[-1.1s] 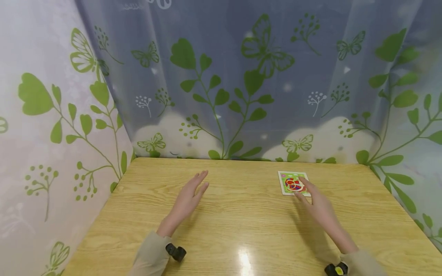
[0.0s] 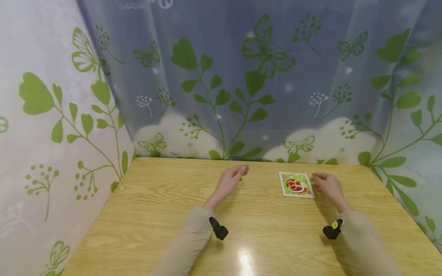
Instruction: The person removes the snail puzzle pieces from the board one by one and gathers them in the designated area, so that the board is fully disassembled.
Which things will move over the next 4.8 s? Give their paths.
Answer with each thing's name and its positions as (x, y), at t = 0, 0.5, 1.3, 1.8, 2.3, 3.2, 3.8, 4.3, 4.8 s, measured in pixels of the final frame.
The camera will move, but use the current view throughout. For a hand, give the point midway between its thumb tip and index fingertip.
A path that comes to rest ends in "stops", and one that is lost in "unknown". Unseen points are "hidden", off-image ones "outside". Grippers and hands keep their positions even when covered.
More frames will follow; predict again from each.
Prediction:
snail puzzle board with white frame: (296, 185) (295, 185) (288, 187) (283, 188) (280, 189) (276, 192) (273, 193) (270, 195) (267, 196)
left hand: (246, 165) (256, 170) (264, 179) (262, 179) (260, 179) (256, 182) (253, 183) (250, 185) (248, 187)
right hand: (309, 173) (306, 174) (299, 176) (296, 178) (294, 180) (289, 182) (287, 184) (284, 185) (281, 187)

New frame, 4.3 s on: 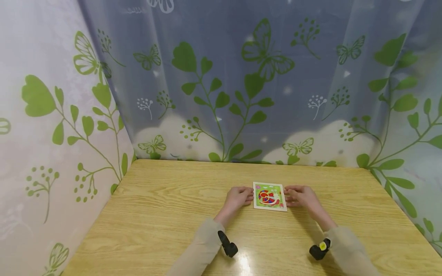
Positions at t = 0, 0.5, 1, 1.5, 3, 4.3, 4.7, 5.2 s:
snail puzzle board with white frame: (269, 196) (267, 198) (264, 200) (261, 201) (252, 208) (248, 215) (249, 218) (248, 219)
left hand: (250, 187) (247, 189) (244, 191) (242, 192) (232, 198) (228, 206) stops
right hand: (284, 186) (281, 188) (277, 190) (276, 191) (268, 197) (265, 205) stops

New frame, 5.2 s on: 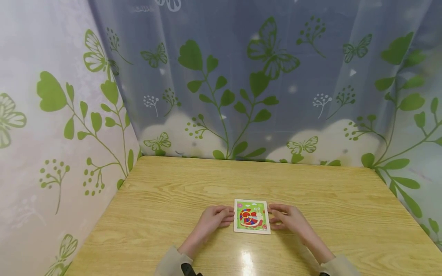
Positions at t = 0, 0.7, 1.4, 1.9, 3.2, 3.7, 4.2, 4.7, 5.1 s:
left hand: (231, 206) (245, 211) (252, 220) stops
right hand: (268, 205) (269, 204) (268, 199) (262, 197) (260, 197) (260, 195) (259, 197) (261, 196) (267, 195)

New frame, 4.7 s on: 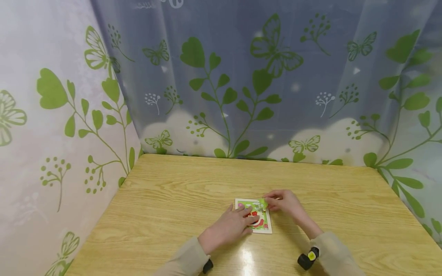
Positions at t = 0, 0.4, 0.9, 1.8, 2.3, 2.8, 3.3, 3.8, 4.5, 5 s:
green corner puzzle piece: (263, 204) (269, 202) (280, 202) (308, 199) (323, 201) (333, 205) stops
right hand: (262, 195) (269, 194) (279, 194) (307, 191) (322, 193) (331, 197) (333, 199) (332, 200) (326, 189) (310, 182)

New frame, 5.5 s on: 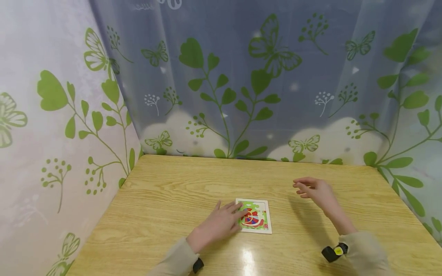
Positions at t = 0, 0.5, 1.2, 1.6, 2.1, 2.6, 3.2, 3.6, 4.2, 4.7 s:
green puzzle piece with red tab: (252, 206) (252, 206) (252, 206) (253, 206) (253, 206) (252, 206) (257, 199) (267, 197) (282, 197) (298, 198)
right hand: (291, 179) (272, 187) (259, 195) (256, 197) (255, 197) (254, 200) (258, 192) (267, 192) (281, 191) (297, 191)

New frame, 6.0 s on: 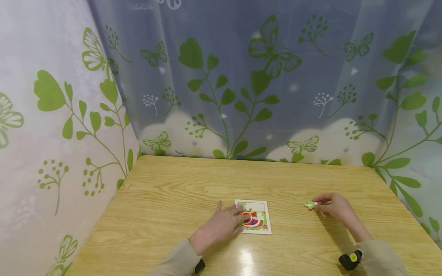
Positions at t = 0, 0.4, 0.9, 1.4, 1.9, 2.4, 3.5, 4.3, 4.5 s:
right hand: (310, 200) (309, 201) (309, 197) (302, 188) (284, 188) (269, 190) (245, 199) stops

